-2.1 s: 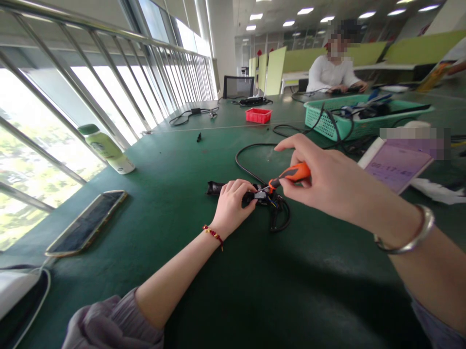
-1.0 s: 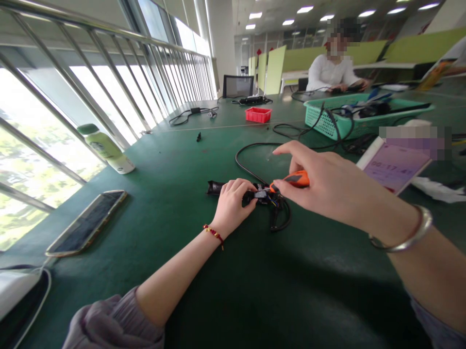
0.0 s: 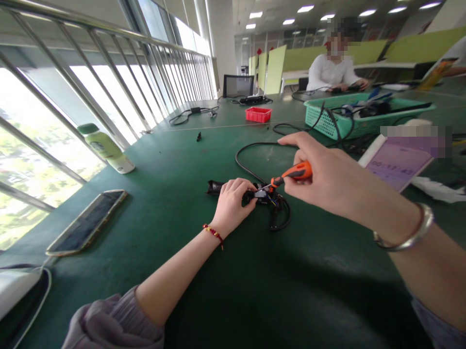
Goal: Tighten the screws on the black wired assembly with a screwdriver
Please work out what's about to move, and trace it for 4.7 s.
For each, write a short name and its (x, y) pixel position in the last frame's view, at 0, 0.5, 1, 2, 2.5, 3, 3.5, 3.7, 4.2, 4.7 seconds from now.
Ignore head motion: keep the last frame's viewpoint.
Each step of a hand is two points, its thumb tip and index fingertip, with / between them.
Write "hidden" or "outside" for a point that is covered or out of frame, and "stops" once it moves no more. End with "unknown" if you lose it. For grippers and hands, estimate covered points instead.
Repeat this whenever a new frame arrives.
orange and black screwdriver: (285, 177) (285, 176) (285, 178) (283, 182) (279, 174) (279, 173) (269, 163) (272, 164) (279, 165) (278, 169)
left hand: (254, 199)/(256, 193) (253, 199)/(256, 193) (254, 199)/(256, 193) (255, 198)/(258, 192) (253, 198)/(255, 192) (254, 197)/(255, 189) (255, 194)/(255, 189) (255, 195)/(254, 186) (256, 194)/(251, 184) (256, 195)/(251, 183)
right hand: (286, 179)/(279, 146) (289, 181)/(278, 150) (287, 179)/(279, 154) (278, 184)/(279, 176) (285, 181)/(277, 160) (276, 167)/(270, 157) (262, 137)/(266, 154) (275, 141)/(271, 135) (276, 147)/(281, 144) (273, 156)/(278, 149)

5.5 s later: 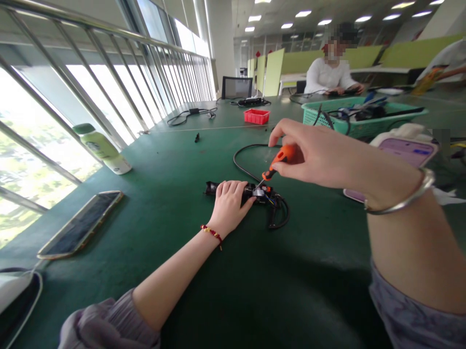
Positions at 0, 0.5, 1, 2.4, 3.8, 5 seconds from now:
orange and black screwdriver: (273, 169) (276, 169) (273, 172) (274, 178) (280, 175) (274, 172)
right hand: (274, 167)/(272, 150) (276, 172)/(278, 168) (273, 174)/(276, 170) (271, 173)/(276, 163) (285, 172)/(282, 173) (274, 174)/(273, 161)

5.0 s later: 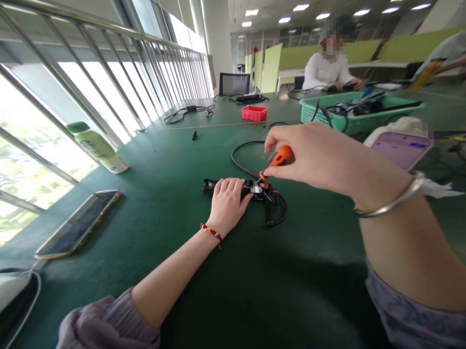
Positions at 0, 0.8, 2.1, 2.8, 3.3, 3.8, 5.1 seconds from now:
orange and black screwdriver: (269, 168) (270, 170) (267, 172) (260, 170) (292, 198) stops
left hand: (251, 194)/(246, 183) (251, 194)/(246, 183) (251, 194)/(246, 183) (250, 195)/(244, 186) (243, 195)/(240, 182) (237, 193)/(230, 185) (237, 193)/(231, 187)
right hand: (269, 171)/(268, 157) (268, 159)/(269, 157) (269, 168)/(263, 160) (258, 170)/(251, 156) (299, 206)/(297, 194) (295, 208)/(291, 201) (299, 204)/(301, 192)

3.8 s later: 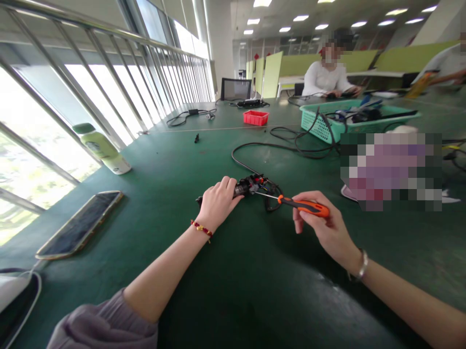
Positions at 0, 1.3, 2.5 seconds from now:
right hand: (299, 212)/(295, 205) (303, 207)/(304, 196) (303, 206)/(303, 198)

